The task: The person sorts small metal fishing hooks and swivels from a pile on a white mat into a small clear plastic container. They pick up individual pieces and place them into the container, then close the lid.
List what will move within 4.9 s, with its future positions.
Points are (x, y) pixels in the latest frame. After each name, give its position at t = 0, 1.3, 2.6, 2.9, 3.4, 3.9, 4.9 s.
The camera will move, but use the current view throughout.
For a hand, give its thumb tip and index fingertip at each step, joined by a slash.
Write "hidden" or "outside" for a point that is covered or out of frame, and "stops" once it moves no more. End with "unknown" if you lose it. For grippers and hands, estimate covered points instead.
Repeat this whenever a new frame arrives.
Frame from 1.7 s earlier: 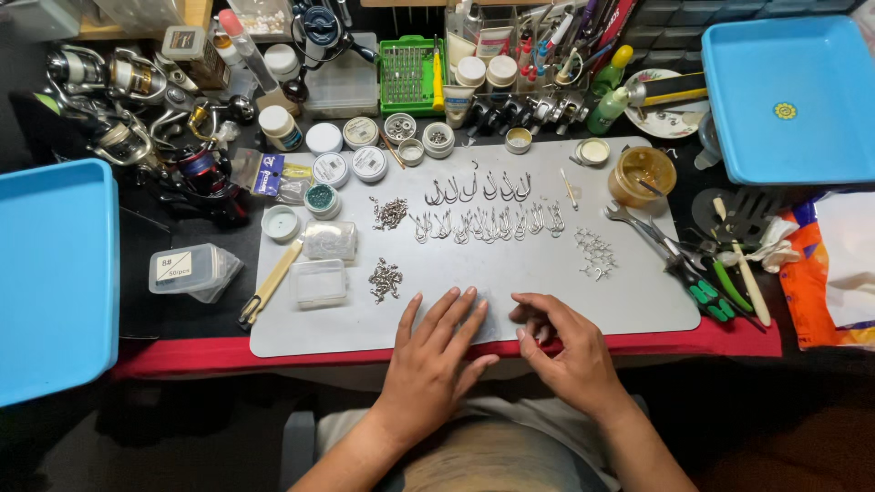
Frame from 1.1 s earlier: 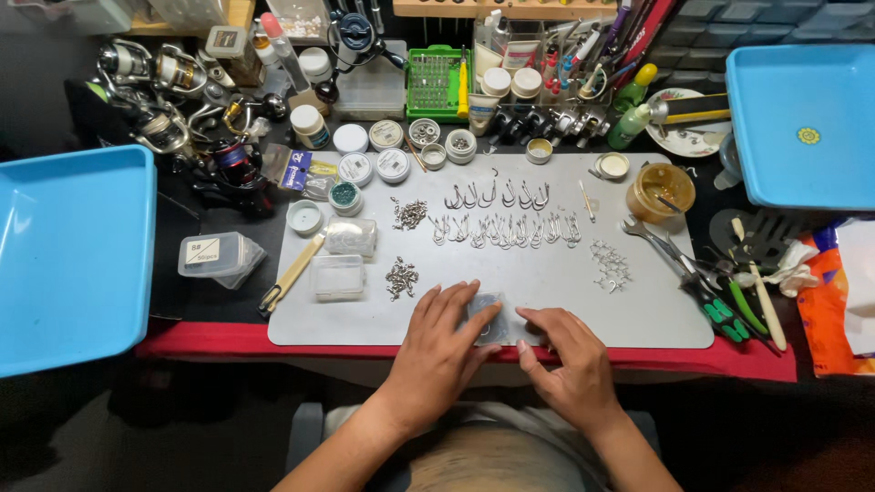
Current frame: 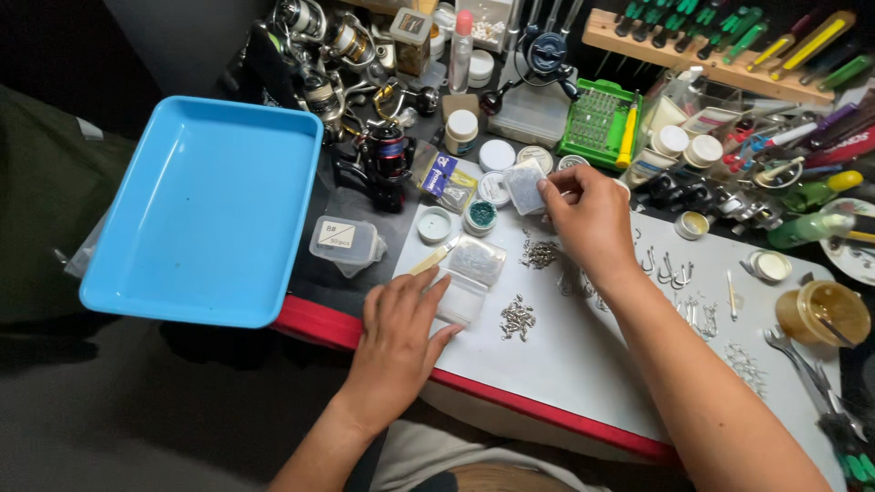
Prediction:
small clear hinged plastic container: (458, 301) (628, 402) (642, 405) (636, 395) (628, 380) stops
silver fishing hook: (710, 318) (710, 318) (710, 318) (710, 318) (714, 323) (727, 323) (642, 380)
left hand: (460, 329)/(448, 281) (640, 420)/(641, 374) (641, 444)/(654, 374) (634, 435)/(643, 366) (625, 413)/(630, 342) stops
right hand: (543, 185)/(545, 188) (637, 414)/(639, 388) (675, 372)/(669, 352) (726, 367)/(730, 353) (718, 326)/(730, 334) (738, 319)/(743, 326) (699, 321)/(707, 334)

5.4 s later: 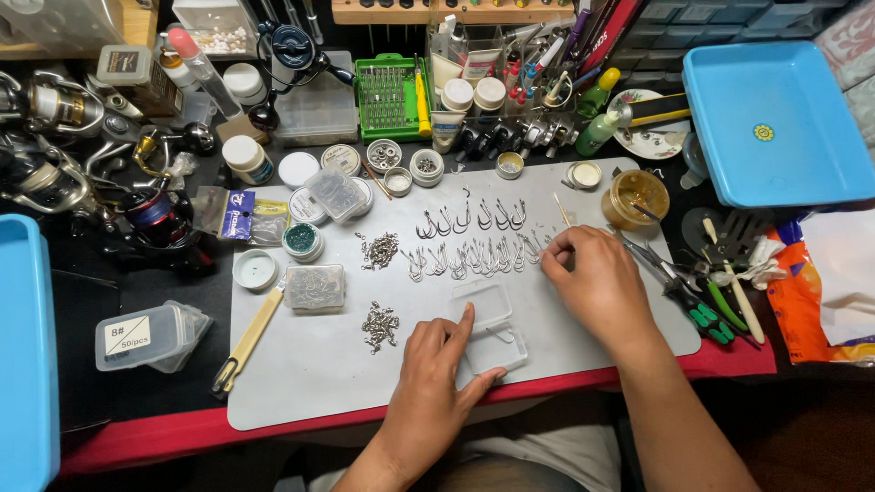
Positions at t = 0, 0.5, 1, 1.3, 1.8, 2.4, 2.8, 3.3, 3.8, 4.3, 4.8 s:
right hand: (549, 256)/(553, 262) (537, 285)/(533, 279) (528, 256)/(536, 252) (540, 254)/(542, 243) (532, 272)/(528, 258) (526, 257)/(525, 262) (514, 302)/(511, 290) (513, 258)/(514, 247) (511, 253)/(509, 255) (512, 248)/(513, 248) (506, 308)/(494, 295)

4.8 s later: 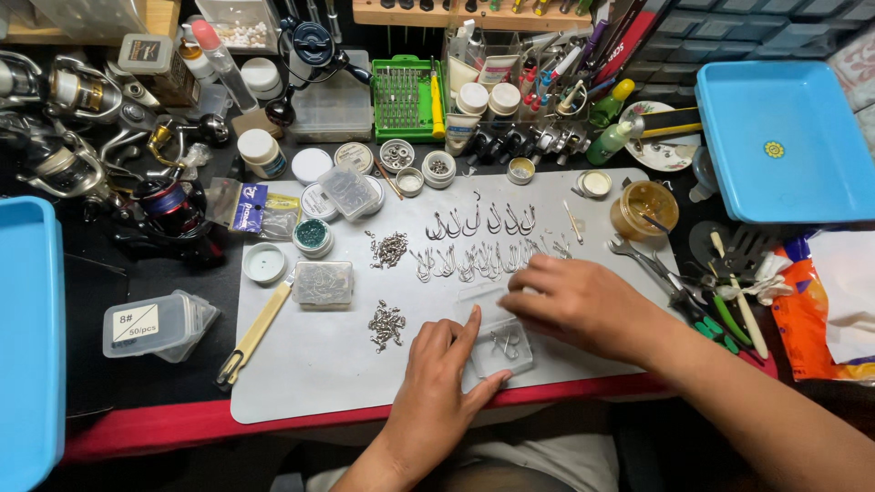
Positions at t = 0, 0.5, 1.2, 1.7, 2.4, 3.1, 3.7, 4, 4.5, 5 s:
small clear hinged plastic container: (498, 339) (494, 340) (493, 340) (492, 346) (475, 367) (467, 365) stops
left hand: (506, 373)/(480, 306) (506, 375)/(479, 308) (506, 377)/(477, 309) (505, 377)/(476, 314) (492, 404)/(460, 344) (485, 401)/(450, 339) (487, 398)/(450, 340) (484, 401)/(469, 349) stops
right hand: (515, 313)/(503, 300) (487, 267)/(498, 272) (500, 265)/(502, 270) (508, 318)/(510, 311) (480, 281)/(481, 282) (476, 284)/(483, 288) (475, 299)/(473, 290) (450, 267)/(452, 270) (447, 268)/(453, 271) (457, 260)/(455, 262)

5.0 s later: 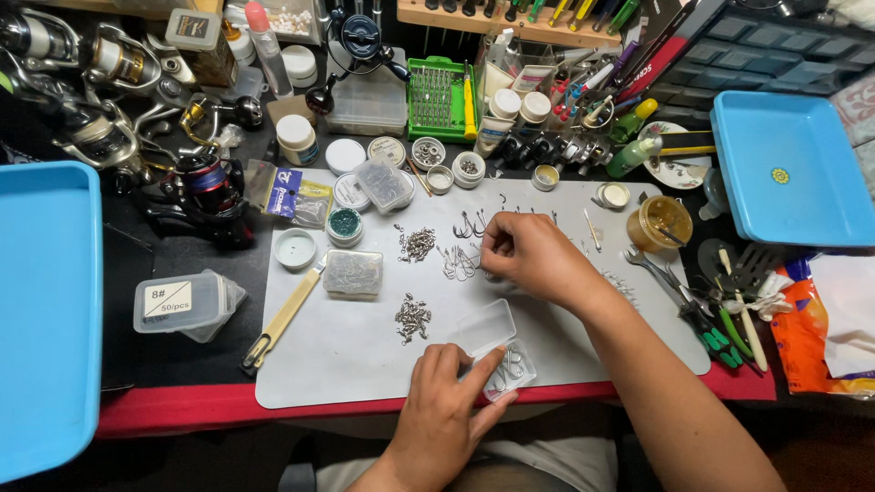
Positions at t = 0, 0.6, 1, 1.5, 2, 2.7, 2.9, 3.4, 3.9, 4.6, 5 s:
left hand: (516, 394)/(502, 348) (516, 390)/(477, 335) (518, 393)/(481, 338) (516, 391)/(480, 341) (518, 393)/(482, 339) (516, 392)/(483, 335) (514, 395)/(504, 345) (516, 392)/(505, 345) (517, 392)/(499, 340) (516, 394)/(506, 354) (515, 393)/(505, 352)
right hand: (489, 257)/(488, 258) (524, 376)/(526, 374) (490, 301)/(494, 298) (455, 265)/(461, 263) (487, 267)/(481, 267) (524, 375)/(527, 375) (565, 329)/(562, 328) (595, 264)/(598, 268) (597, 266)/(602, 269) (606, 270)/(607, 266) (595, 262)/(600, 263)

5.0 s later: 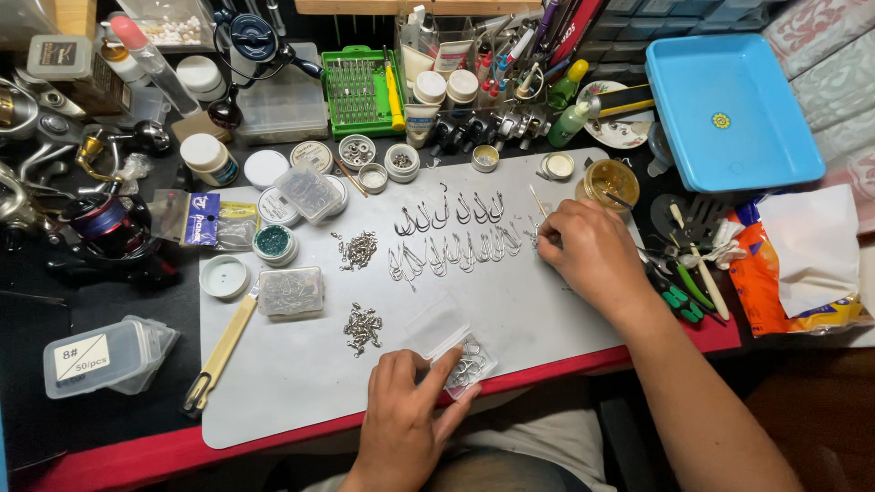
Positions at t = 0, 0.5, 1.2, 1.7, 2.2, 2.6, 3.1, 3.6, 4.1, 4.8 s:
left hand: (475, 388)/(459, 348) (478, 389)/(439, 335) (475, 388)/(446, 361) (475, 389)/(458, 354) (473, 391)/(460, 355) (474, 391)/(459, 348) (473, 391)/(458, 348) (475, 390)/(458, 347) (475, 392)/(461, 348) (479, 389)/(442, 344)
right hand: (543, 239)/(550, 239) (492, 336)/(500, 332) (549, 244)/(553, 248) (524, 278)/(525, 280) (482, 355)/(493, 357) (547, 236)/(553, 240) (538, 240)/(543, 247) (508, 303)/(517, 303) (508, 311)/(512, 305) (534, 234)/(541, 239)

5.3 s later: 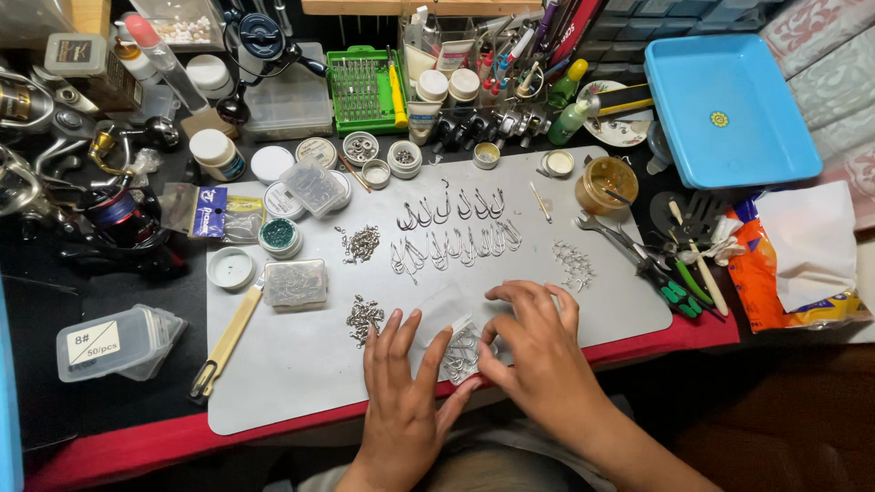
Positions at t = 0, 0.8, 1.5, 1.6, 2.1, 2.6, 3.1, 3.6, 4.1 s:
right hand: (479, 350)/(492, 345) (518, 244)/(524, 245) (492, 323)/(500, 314) (515, 286)/(519, 279) (523, 230)/(526, 233) (535, 226)/(545, 229) (484, 334)/(496, 330) (492, 241)/(499, 246) (489, 243)/(497, 248)

